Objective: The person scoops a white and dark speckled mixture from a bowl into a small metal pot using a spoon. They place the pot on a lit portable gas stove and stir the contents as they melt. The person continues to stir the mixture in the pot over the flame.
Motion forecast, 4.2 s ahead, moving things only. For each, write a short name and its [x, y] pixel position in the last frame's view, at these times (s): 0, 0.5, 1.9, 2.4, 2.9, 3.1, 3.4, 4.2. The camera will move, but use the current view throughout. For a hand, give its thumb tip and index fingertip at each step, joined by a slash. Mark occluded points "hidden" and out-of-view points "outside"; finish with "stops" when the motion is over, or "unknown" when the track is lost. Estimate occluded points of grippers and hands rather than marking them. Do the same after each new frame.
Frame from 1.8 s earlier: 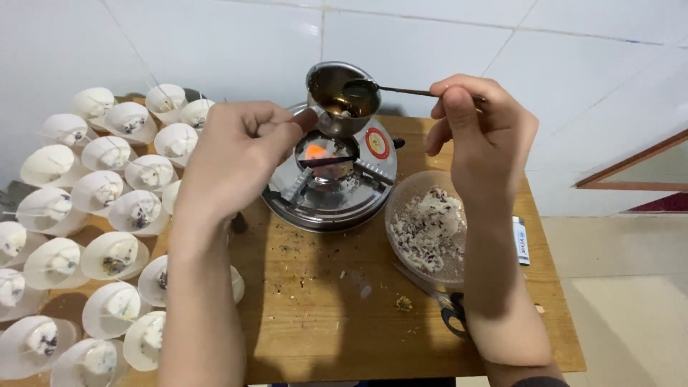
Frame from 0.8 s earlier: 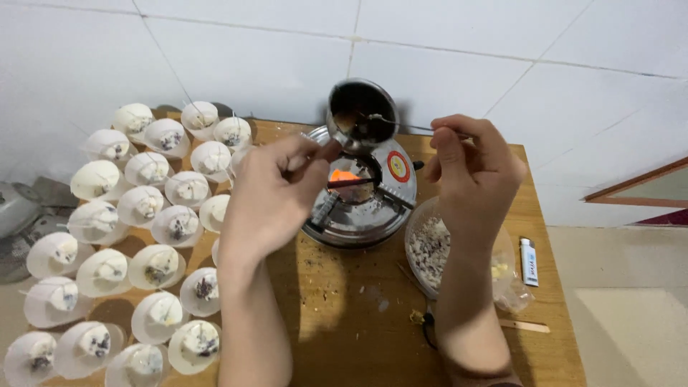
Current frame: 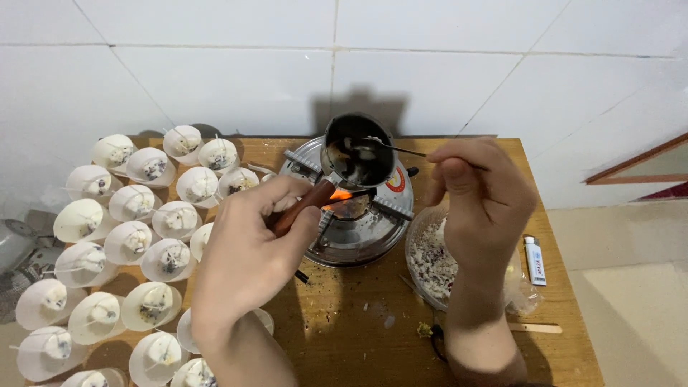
metal spoon: [411, 152] [414, 164] [407, 169] [390, 153] [384, 158] [404, 169] [394, 173] [408, 151]
left hand: [309, 213]/[325, 213] [318, 210]/[333, 212] [321, 219]/[331, 215] stops
right hand: [453, 156]/[434, 156] [470, 160]/[450, 169] [439, 160]/[423, 171] [433, 158]/[413, 165] [421, 160]/[403, 164] [440, 158]/[421, 168] [426, 169]/[405, 175] [441, 148]/[426, 157]

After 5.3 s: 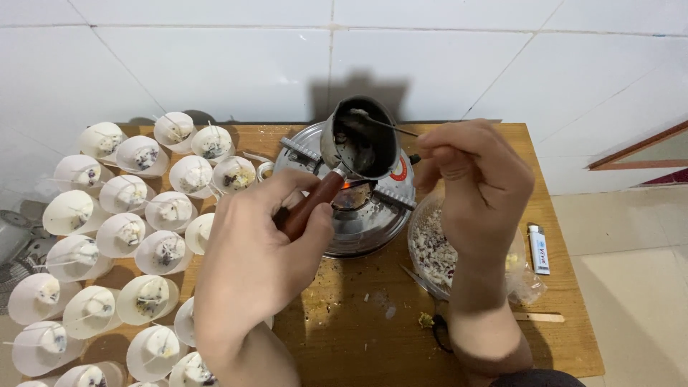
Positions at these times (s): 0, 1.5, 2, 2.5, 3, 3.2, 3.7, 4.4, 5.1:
metal spoon: [399, 129] [388, 136] [391, 131] [399, 128] [399, 132] [394, 160] [388, 143] [399, 157] [404, 156]
right hand: [445, 139]/[423, 143] [428, 144]/[408, 145] [429, 142]/[410, 144] [433, 140]/[415, 144] [437, 143]/[417, 145] [428, 158]/[412, 167] [422, 148]/[407, 157] [435, 153]/[418, 162] [450, 147]/[426, 157]

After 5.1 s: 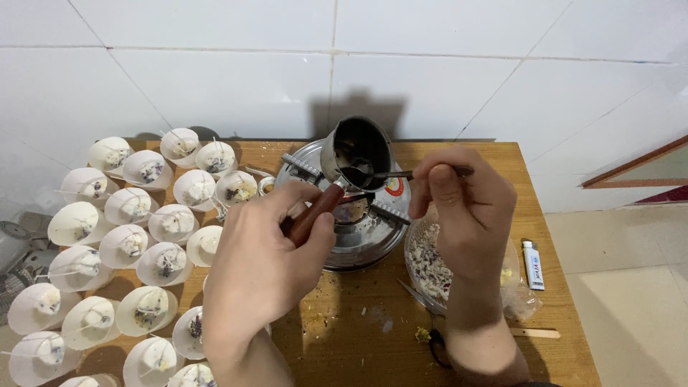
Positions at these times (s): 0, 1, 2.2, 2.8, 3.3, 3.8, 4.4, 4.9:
small metal pot with wooden handle: [356, 157] [354, 158] [358, 159] [360, 144] [363, 147] [364, 149] [359, 144] [364, 149]
metal spoon: [398, 174] [404, 165] [417, 149] [415, 155] [429, 136] [422, 145] [415, 156] [420, 144]
right hand: [439, 166]/[418, 175] [442, 155]/[422, 168] [464, 155]/[439, 164] [463, 131]/[444, 147] [500, 137]/[468, 142] [473, 142]/[446, 149] [464, 132]/[444, 149] [484, 132]/[455, 142]

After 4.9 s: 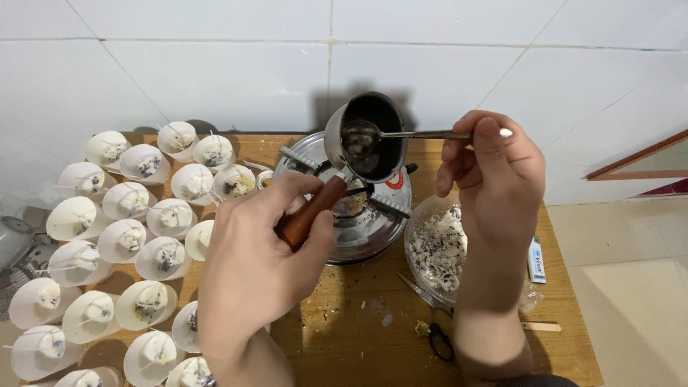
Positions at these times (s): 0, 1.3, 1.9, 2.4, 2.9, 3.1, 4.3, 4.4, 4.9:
small metal pot with wooden handle: [364, 140] [367, 139] [372, 144] [372, 145] [374, 139] [376, 138] [341, 350] [338, 347] [325, 345]
metal spoon: [423, 134] [421, 148] [446, 131] [438, 140] [421, 142] [436, 133] [334, 346] [333, 342] [328, 350]
left hand: [324, 216]/[326, 202] [326, 217]/[329, 202] [326, 223]/[330, 203] [329, 223]/[333, 201] [328, 218]/[330, 203] [329, 217]/[333, 200] outside/[332, 377] stops
right hand: [489, 121]/[458, 133] [471, 121]/[449, 138] [519, 125]/[483, 132] [490, 132]/[463, 144] [474, 121]/[452, 135] [505, 119]/[475, 132] [315, 330]/[355, 340] [314, 322]/[344, 334] [332, 343]/[344, 343]

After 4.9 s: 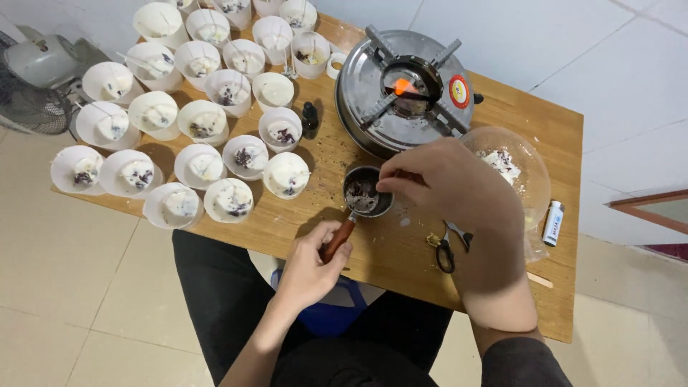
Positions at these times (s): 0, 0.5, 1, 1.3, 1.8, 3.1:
small metal pot with wooden handle: [364, 196] [366, 193] [361, 183] [365, 174] [371, 175] [371, 175]
metal spoon: [372, 192] [364, 222] [359, 203] [359, 203] [359, 203] hidden
white paper cup with wax: [273, 90] [273, 90] [273, 90] [273, 90] [273, 90] [402, 216]
left hand: [350, 246]/[348, 237] [342, 242]/[351, 231] [334, 231]/[336, 211] [346, 234]/[330, 203] [253, 127]/[263, 98] [381, 251]/[387, 244]
right hand: [380, 183]/[387, 192] [376, 246]/[374, 224] [414, 294]/[410, 278] [412, 275]/[410, 262] [415, 273]/[414, 265] [428, 280]/[430, 273]

